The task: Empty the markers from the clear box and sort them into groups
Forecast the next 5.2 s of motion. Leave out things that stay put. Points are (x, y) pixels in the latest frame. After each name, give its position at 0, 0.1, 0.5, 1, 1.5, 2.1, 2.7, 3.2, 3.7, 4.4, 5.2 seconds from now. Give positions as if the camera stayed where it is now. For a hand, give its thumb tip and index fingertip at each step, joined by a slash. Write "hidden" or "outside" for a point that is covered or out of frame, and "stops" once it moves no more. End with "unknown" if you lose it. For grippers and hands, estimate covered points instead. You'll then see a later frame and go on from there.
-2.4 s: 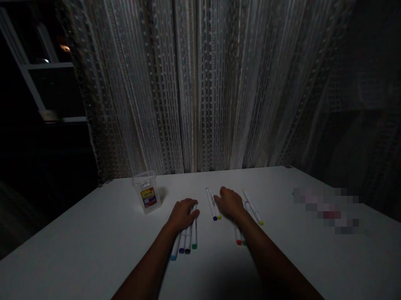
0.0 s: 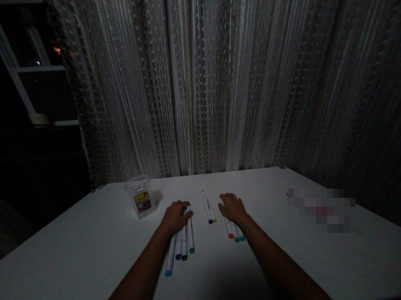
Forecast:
white marker with teal green cap: (190, 232) (190, 232) (190, 229) (189, 228) (186, 228) (191, 241) (190, 233) (190, 222) (187, 221) (187, 221) (186, 216)
white marker with black cap: (184, 240) (184, 240) (184, 238) (182, 239) (180, 237) (185, 242) (184, 239) (186, 229) (183, 230) stops
white marker with purple cap: (179, 240) (179, 240) (179, 239) (177, 240) (175, 239) (180, 243) (175, 248) (180, 240) (178, 243) stops
white marker with light blue cap: (172, 253) (172, 252) (171, 252) (168, 257) (166, 256) (166, 257) (167, 259) (174, 247) (173, 251) (173, 253) (170, 262)
white marker with green cap: (233, 227) (233, 227) (233, 227) (236, 226) (235, 227) (235, 227) (237, 219) stops
left hand: (190, 211)/(189, 204) (190, 211)/(190, 204) (186, 211)/(185, 203) (193, 218)/(192, 204) (190, 215)/(190, 207) (186, 215)/(189, 213) (191, 212)/(192, 205) (191, 212)/(189, 204) (190, 213)/(186, 202) (191, 212)/(185, 200) (191, 216)/(187, 204)

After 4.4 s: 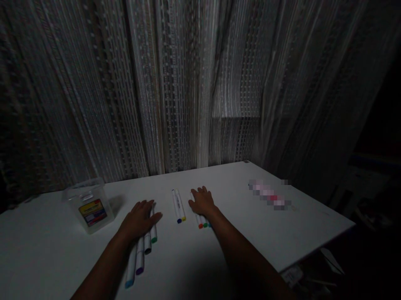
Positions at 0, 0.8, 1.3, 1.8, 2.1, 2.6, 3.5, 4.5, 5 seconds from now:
white marker with teal green cap: (153, 223) (151, 219) (153, 216) (153, 217) (153, 217) (153, 217) (158, 212) (156, 219) (155, 219)
white marker with black cap: (148, 236) (145, 236) (146, 235) (146, 234) (146, 234) (146, 234) hidden (151, 230) (150, 225)
white marker with purple cap: (141, 251) (137, 253) (139, 253) (139, 249) (139, 249) (139, 249) (142, 243) (143, 244) (144, 237)
white marker with light blue cap: (132, 263) (128, 275) (129, 271) (127, 267) (128, 256) (131, 261) hidden (128, 265) (136, 252)
white marker with sky blue cap: (204, 214) (204, 214) (204, 214) (204, 214) (204, 214) (204, 214) (207, 222) stops
white marker with red cap: hidden hidden hidden hidden (206, 210) (212, 213) (214, 221) hidden hidden
right hand: (190, 201)/(191, 190) (190, 201)/(190, 191) (190, 201)/(190, 191) (164, 222)/(168, 213) (119, 286)/(140, 266) (197, 196)/(203, 188) (191, 210)/(195, 196) (186, 201)/(190, 191) (189, 199)/(191, 193)

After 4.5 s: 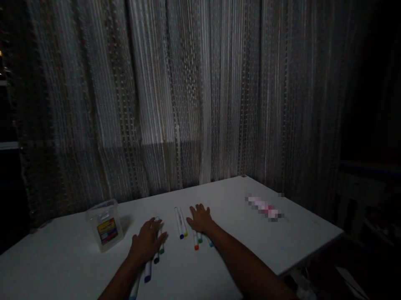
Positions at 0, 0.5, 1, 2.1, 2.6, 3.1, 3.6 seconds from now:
white marker with black cap: (156, 247) (156, 242) (157, 241) (155, 242) (154, 238) stops
white marker with light blue cap: (137, 283) (143, 270) (144, 274) (139, 280) stops

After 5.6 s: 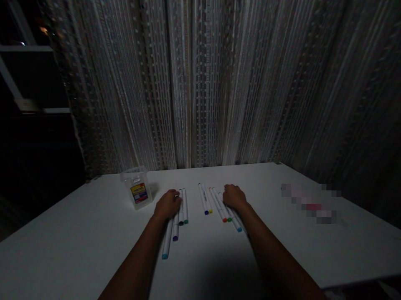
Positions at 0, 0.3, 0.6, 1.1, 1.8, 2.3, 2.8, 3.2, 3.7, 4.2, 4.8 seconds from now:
white marker with light blue cap: (167, 237) (167, 237) (166, 234) (170, 232) (176, 231) (176, 232) (176, 232) (176, 232) (176, 232) (177, 235) (168, 239)
white marker with pink cap: hidden hidden (161, 225) (167, 222) (169, 221) (167, 224) (170, 220) (170, 221) (170, 221) (169, 228) hidden
white marker with sky blue cap: (232, 215) (232, 215) (230, 214) (227, 214) (227, 214) (227, 214) (227, 214) (227, 214) (224, 214) (228, 217) (232, 217)
white marker with red cap: hidden (240, 220) (238, 219) (234, 219) (236, 219) (236, 219) (236, 219) (234, 219) (231, 220) (236, 223) (240, 225)
left hand: (178, 197)/(179, 194) (174, 197)/(175, 193) (172, 199)/(173, 194) (172, 197)/(172, 192) (171, 194)/(173, 194) (170, 199)/(170, 200) (168, 197)/(170, 197) (170, 196)/(171, 197) (172, 194)/(172, 195) (190, 204)/(190, 196) (187, 203)/(189, 194)
right hand: (227, 192)/(225, 190) (229, 194)/(226, 190) (226, 195)/(227, 190) (227, 193)/(227, 190) (226, 194)/(226, 190) (227, 193)/(226, 191) (227, 193)/(226, 191) (227, 193)/(227, 191) (224, 190)/(226, 188) (216, 197)/(213, 189) (219, 196)/(216, 189)

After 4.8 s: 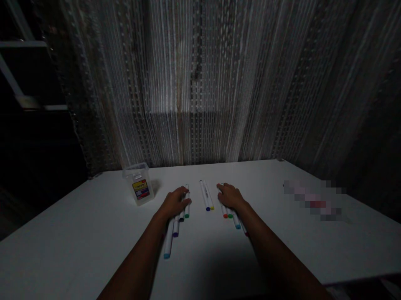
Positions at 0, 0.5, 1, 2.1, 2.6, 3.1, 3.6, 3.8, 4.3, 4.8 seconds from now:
right hand: (220, 193)/(217, 187) (219, 193)/(218, 186) (220, 190)/(218, 189) (232, 191)/(229, 189) (225, 190)/(221, 188) (225, 193)/(220, 189) (229, 186)/(225, 183) (234, 190)/(233, 188) (231, 189)/(230, 189) (220, 192)/(222, 188)

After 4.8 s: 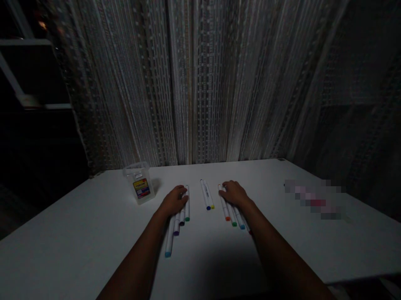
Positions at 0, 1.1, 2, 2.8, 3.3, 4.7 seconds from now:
white marker with teal green cap: (187, 204) hidden (187, 210) (191, 219) (191, 218) (188, 223)
white marker with black cap: (182, 210) hidden (183, 212) (186, 219) (186, 219) (182, 228)
white marker with purple cap: (177, 218) hidden (177, 220) (181, 222) (181, 223) (177, 229)

